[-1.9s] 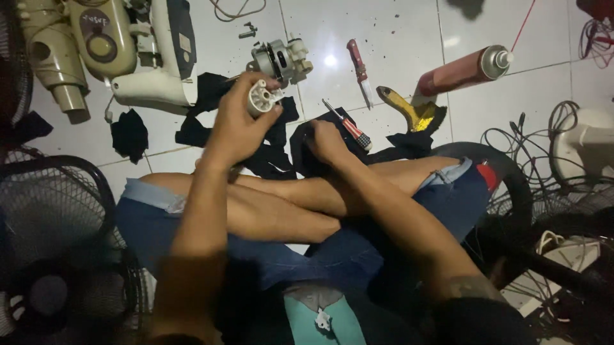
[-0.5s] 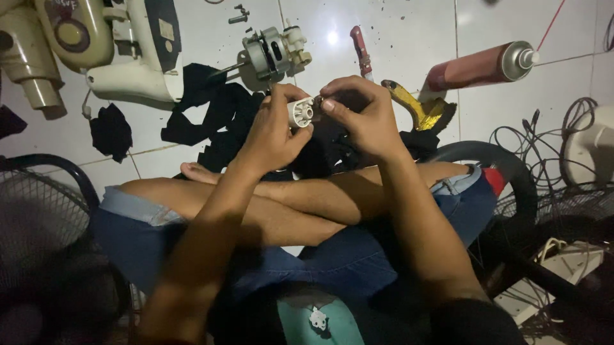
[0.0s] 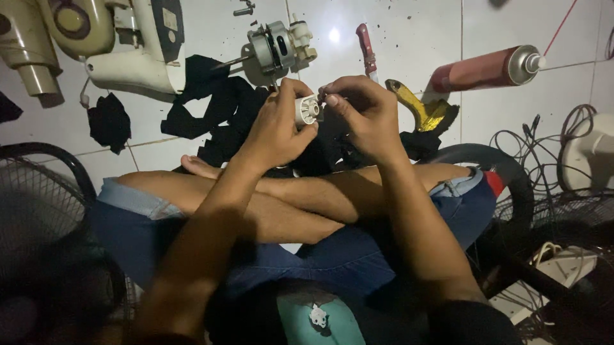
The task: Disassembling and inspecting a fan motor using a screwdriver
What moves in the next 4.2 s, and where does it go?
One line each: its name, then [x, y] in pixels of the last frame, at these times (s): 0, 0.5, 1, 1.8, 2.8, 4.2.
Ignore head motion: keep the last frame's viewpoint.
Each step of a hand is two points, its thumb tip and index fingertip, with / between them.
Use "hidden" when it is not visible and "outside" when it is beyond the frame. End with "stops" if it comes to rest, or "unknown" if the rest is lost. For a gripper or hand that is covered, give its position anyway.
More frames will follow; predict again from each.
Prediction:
white plastic pivot bracket with link arm: [307, 110] [306, 110] [305, 112] [300, 117] stops
small metal screw: [322, 97] [322, 95] [319, 96] [317, 107] [316, 111] [318, 114]
left hand: [314, 125]/[305, 96] [314, 127]/[305, 97] [311, 130]/[304, 97] [301, 136]/[304, 108] [317, 125]/[310, 107] [320, 123]/[315, 109]
right hand: [324, 97]/[325, 90] [324, 99]/[325, 89] [324, 98]/[325, 96] [320, 108]/[322, 101] [323, 109]/[322, 99] [326, 118]/[323, 106]

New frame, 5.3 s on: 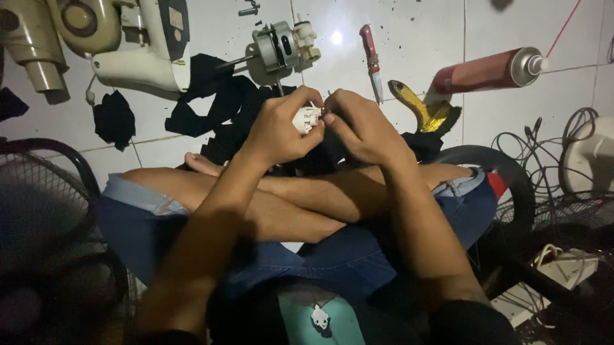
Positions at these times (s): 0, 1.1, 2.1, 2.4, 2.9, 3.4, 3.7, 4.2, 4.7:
white plastic pivot bracket with link arm: [306, 119] [291, 113] [295, 110] [295, 111] [295, 112] [295, 115] [294, 115] stops
screwdriver with flag-pattern handle: hidden [344, 118] [384, 102] [383, 102] [382, 103] [380, 104] [379, 104] [376, 101] [375, 96]
small metal screw: [322, 113] [311, 102] [313, 100] [312, 100] [311, 101] [311, 105] [310, 106] [309, 106] hidden
left hand: [327, 124]/[321, 106] [316, 107]/[313, 99] [314, 104]/[313, 95] [314, 104]/[314, 96] [312, 107]/[314, 98] [309, 107]/[313, 105] [308, 107]/[311, 105] [306, 107]/[308, 106] [302, 107]/[304, 105]
right hand: [325, 116]/[327, 113] [353, 125]/[363, 121] [387, 113]/[398, 85] [389, 114]/[400, 91] [388, 113]/[396, 90] [400, 116]/[395, 94] [393, 118]/[401, 96] [394, 102]/[397, 82] [401, 101]/[411, 69]

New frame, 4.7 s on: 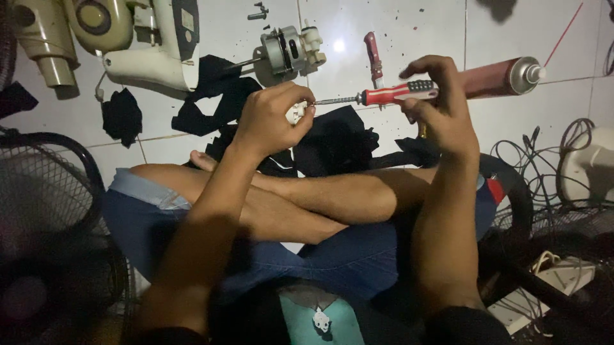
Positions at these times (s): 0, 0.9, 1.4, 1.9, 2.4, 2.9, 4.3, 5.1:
screwdriver with flag-pattern handle: [380, 96] [379, 96] [376, 98] [375, 98] [375, 99] [370, 97] [370, 101] [366, 104]
right hand: [405, 101]/[415, 71] [403, 99]/[418, 68] [395, 93]/[409, 66] [406, 76]/[409, 65] [404, 86]/[415, 69] [385, 104]/[408, 68] [386, 95]/[398, 73] [378, 112]/[392, 80]

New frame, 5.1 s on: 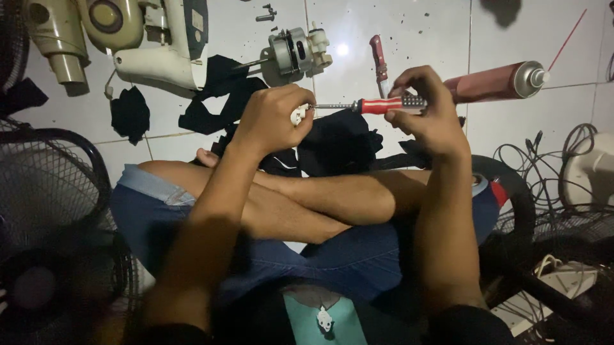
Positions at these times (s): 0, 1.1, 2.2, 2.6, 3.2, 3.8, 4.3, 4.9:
white plastic pivot bracket with link arm: [299, 115] [298, 114] [291, 100] [296, 114] [303, 121] [328, 112] [355, 88] [347, 97]
screwdriver with flag-pattern handle: [373, 105] [370, 108] [395, 84] [362, 120] [344, 144] [350, 145] [356, 146] [356, 146]
left hand: [312, 112]/[313, 105] [310, 114]/[310, 108] [310, 94]/[311, 86] [311, 101]/[317, 81] [313, 112]/[323, 80] [323, 97]/[323, 82] [294, 59]/[270, 21] [303, 79]/[281, 68]
right hand: [385, 114]/[399, 82] [382, 104]/[386, 86] [413, 80]/[422, 74] [350, 128]/[358, 114] [343, 138]/[352, 126] [331, 140]/[325, 109] [359, 89]/[357, 74] [357, 96]/[347, 82]

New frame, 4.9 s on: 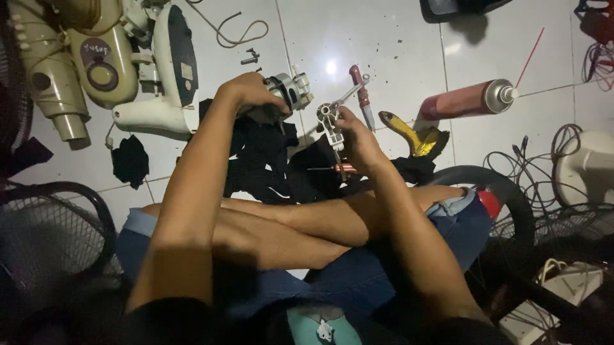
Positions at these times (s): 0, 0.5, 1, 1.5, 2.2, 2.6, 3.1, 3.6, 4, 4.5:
white plastic pivot bracket with link arm: [331, 125] [332, 127] [335, 124] [336, 126] [334, 146] [345, 155] [337, 151] [350, 164] [343, 155] [347, 151]
metal fan motor with gearbox: [285, 94] [265, 53] [263, 87] [263, 90] [275, 103] [282, 103] [279, 102] [287, 106] stops
left hand: [288, 112]/[267, 103] [281, 78]/[246, 54] [285, 113]/[242, 87] [287, 119]/[245, 87] [289, 136]/[256, 93] [292, 135]/[266, 94] [298, 129]/[269, 103] [305, 139]/[278, 100] [298, 128]/[270, 99] [303, 133]/[279, 103]
right hand: [340, 124]/[329, 111] [339, 132]/[331, 112] [335, 129]/[331, 105] [334, 131]/[333, 108] [333, 146]/[324, 126] [336, 134]/[333, 111] [328, 150]/[341, 110] [340, 146]/[347, 116] [327, 159]/[334, 117] [327, 152]/[345, 109]

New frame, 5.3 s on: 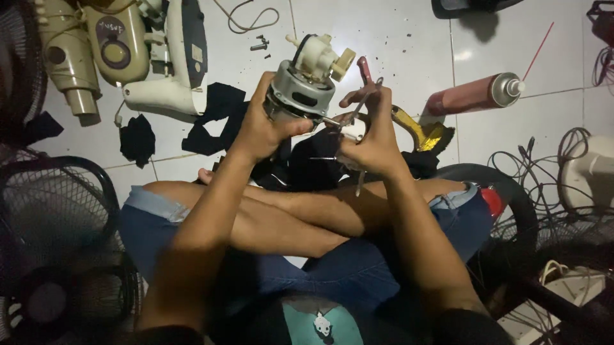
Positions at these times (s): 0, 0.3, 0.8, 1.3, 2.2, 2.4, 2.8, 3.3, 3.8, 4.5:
metal fan motor with gearbox: [302, 89] [312, 96] [313, 95] [313, 94] [321, 104] [322, 104] [322, 105] [327, 113] [324, 113] [325, 107]
left hand: [314, 127]/[291, 85] [328, 130]/[304, 95] [324, 129]/[303, 93] [322, 128]/[301, 91] [330, 139]/[299, 87] [332, 140]/[301, 89] [332, 142]/[298, 89] [337, 150]/[306, 92] [338, 144]/[300, 88] [337, 136]/[301, 87]
right hand: [341, 137]/[364, 91] [343, 137]/[363, 99] [339, 136]/[363, 101] [331, 132]/[361, 95] [358, 110]/[359, 68] [365, 107]/[362, 71] [360, 106]/[361, 71] [367, 111]/[365, 69] [353, 119]/[362, 65] [357, 130]/[351, 69]

